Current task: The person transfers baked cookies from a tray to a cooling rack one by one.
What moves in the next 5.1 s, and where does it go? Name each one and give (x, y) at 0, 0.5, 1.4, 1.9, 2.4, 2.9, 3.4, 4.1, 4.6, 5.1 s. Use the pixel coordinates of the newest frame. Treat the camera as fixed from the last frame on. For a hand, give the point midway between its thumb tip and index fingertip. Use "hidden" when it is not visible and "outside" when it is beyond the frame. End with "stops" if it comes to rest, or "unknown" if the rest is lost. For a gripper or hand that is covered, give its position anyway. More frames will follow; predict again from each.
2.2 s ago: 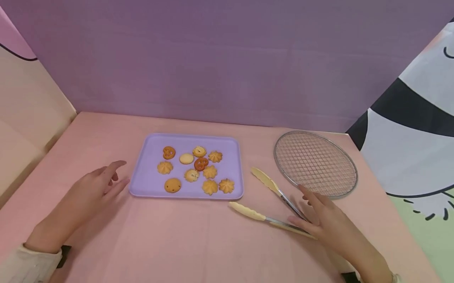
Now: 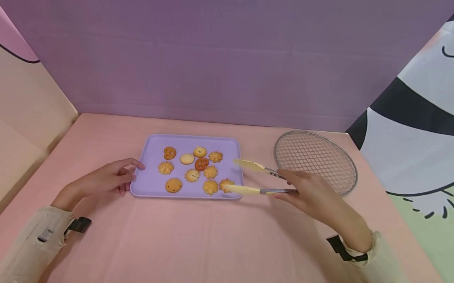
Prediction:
metal tongs with yellow tips: (271, 182) (265, 186) (265, 185) (275, 178) (286, 172) (296, 167) (305, 162) (315, 160) stops
golden star-shaped cookie with browned ridges: (227, 186) (227, 186) (227, 181) (238, 169) (249, 161) (261, 153) (274, 148) (287, 146) stops
right hand: (283, 183) (277, 188) (276, 187) (286, 180) (299, 174) (309, 170) (317, 165) (326, 164) stops

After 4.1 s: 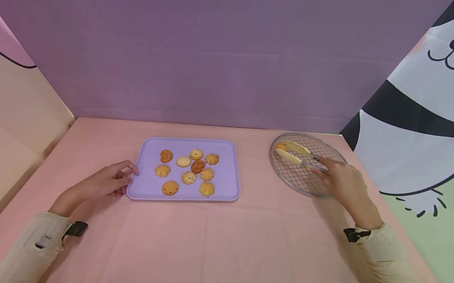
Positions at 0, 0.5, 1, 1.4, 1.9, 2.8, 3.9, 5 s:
metal tongs with yellow tips: (309, 161) (310, 161) (311, 160) (312, 158) (303, 160) (276, 179) (245, 192) (242, 186)
right hand: (320, 165) (320, 165) (321, 166) (322, 163) (313, 165) (286, 179) (254, 193) (251, 189)

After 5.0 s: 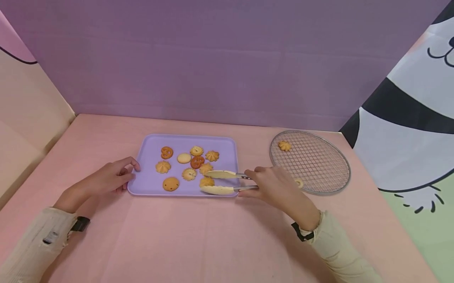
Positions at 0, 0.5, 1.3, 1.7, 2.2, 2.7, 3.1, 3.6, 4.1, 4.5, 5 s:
metal tongs with yellow tips: (242, 182) (240, 183) (250, 184) (260, 176) (276, 165) (287, 160) (295, 156) (304, 155) (317, 154) (323, 155) (326, 158)
yellow swirl cookie: (207, 183) (206, 182) (213, 176) (224, 168) (241, 154) (253, 147) (263, 142) (275, 140) (289, 139) (296, 141) (300, 145)
right hand: (251, 185) (250, 186) (260, 188) (271, 181) (285, 169) (296, 168) (304, 166) (313, 162) (323, 161) (329, 161) (332, 163)

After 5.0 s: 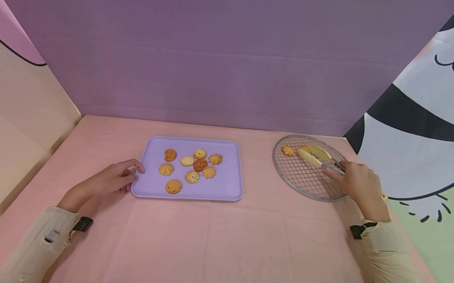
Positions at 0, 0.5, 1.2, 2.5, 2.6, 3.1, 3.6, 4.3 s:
metal tongs with yellow tips: (330, 164) (331, 163) (325, 159) (270, 155) (266, 155) (252, 154) (248, 159) (244, 164)
right hand: (336, 169) (338, 173) (333, 168) (280, 159) (275, 157) (261, 157) (256, 162) (254, 169)

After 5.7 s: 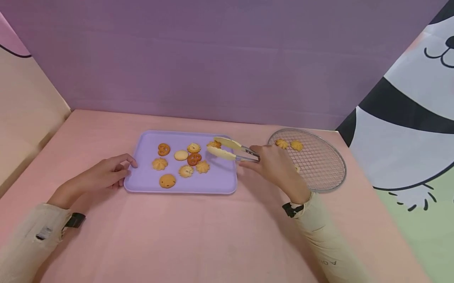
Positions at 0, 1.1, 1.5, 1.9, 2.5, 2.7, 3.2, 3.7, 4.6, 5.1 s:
metal tongs with yellow tips: (243, 154) (267, 162) (284, 152) (303, 145) (329, 144) (330, 146) (332, 153) (331, 155) (334, 155) (331, 150)
golden star-shaped cookie with browned ridges: (214, 145) (234, 148) (252, 137) (275, 128) (309, 123) (311, 127) (313, 136) (312, 141) hidden hidden
right hand: (255, 163) (276, 167) (292, 158) (311, 151) (333, 151) (335, 153) (336, 161) (335, 164) (336, 163) (335, 158)

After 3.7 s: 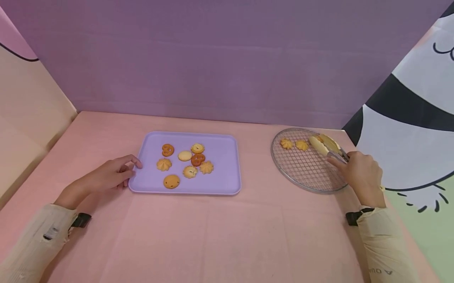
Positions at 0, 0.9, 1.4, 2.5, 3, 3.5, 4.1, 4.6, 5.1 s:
metal tongs with yellow tips: (337, 155) (340, 155) (338, 149) (311, 144) (297, 148) (275, 157) (248, 170) (237, 177) (238, 178)
right hand: (342, 164) (343, 163) (342, 158) (318, 155) (304, 154) (285, 163) (260, 173) (248, 178) (247, 180)

